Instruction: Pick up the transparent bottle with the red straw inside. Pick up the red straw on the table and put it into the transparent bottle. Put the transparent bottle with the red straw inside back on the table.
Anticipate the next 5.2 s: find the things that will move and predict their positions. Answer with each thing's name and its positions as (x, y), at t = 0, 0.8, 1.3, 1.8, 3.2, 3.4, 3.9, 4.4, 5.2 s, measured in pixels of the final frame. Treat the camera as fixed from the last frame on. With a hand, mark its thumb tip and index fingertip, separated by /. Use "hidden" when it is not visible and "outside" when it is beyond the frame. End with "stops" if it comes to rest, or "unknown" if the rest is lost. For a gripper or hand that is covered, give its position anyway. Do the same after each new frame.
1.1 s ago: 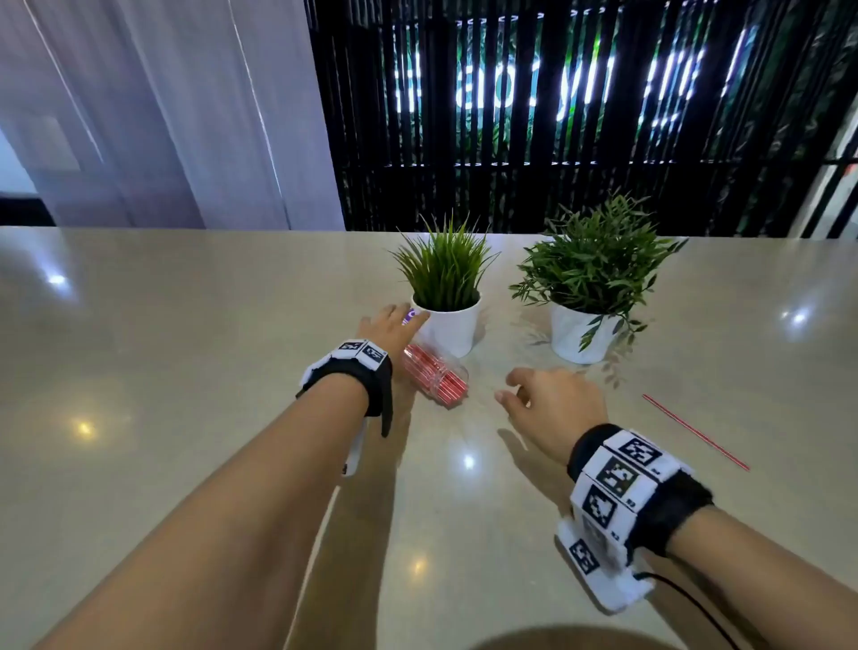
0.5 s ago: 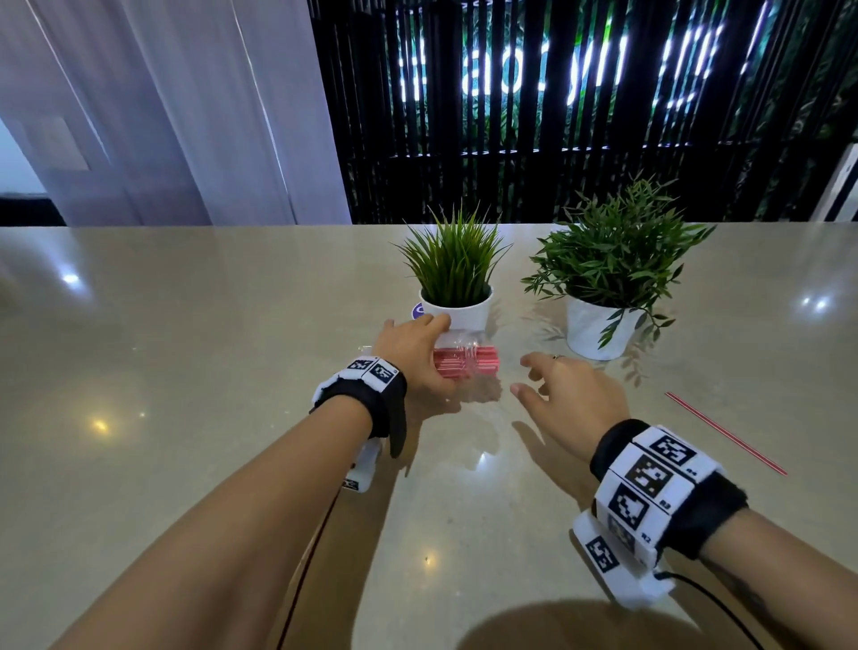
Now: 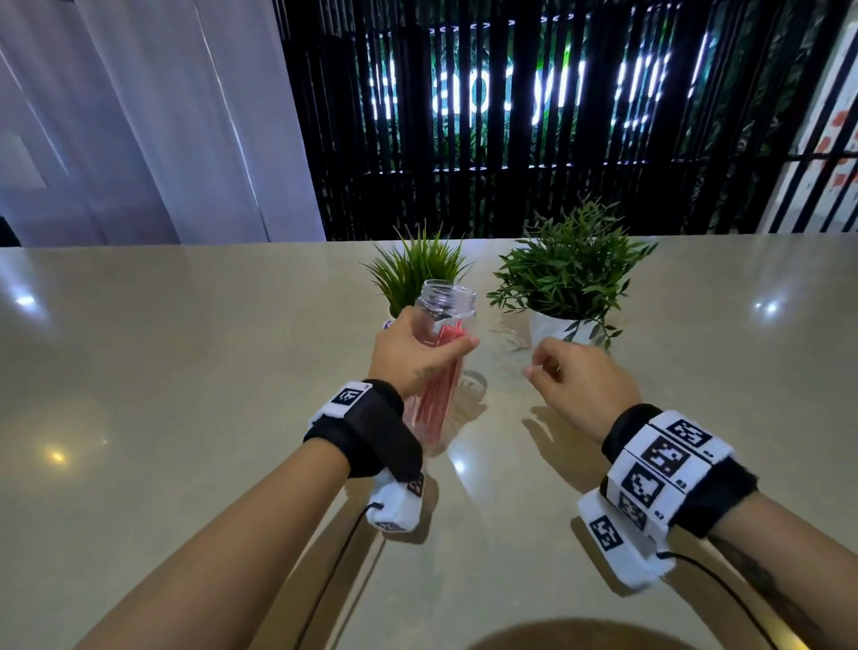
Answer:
transparent bottle with red straws: (437, 365) (605, 414) (608, 417) (594, 398) (560, 382) (560, 378) (555, 401) (529, 358) (493, 326)
single red straw: (675, 432) (675, 432) (672, 427) (696, 357) hidden hidden hidden hidden hidden
left hand: (475, 336)/(440, 324) (671, 348)/(596, 369) (672, 354)/(601, 360) (651, 338)/(584, 348) (597, 338)/(557, 310) (592, 335)/(553, 313) (607, 366)/(542, 332) (520, 375)/(503, 321) (486, 360)/(476, 305)
right hand: (524, 365)/(531, 366) (723, 460)/(732, 447) (698, 456)/(709, 449) (692, 374)/(692, 350) (583, 201)/(573, 212) (655, 205)/(675, 190) (542, 424)/(574, 350) (524, 383)/(544, 340) (503, 355)/(507, 309)

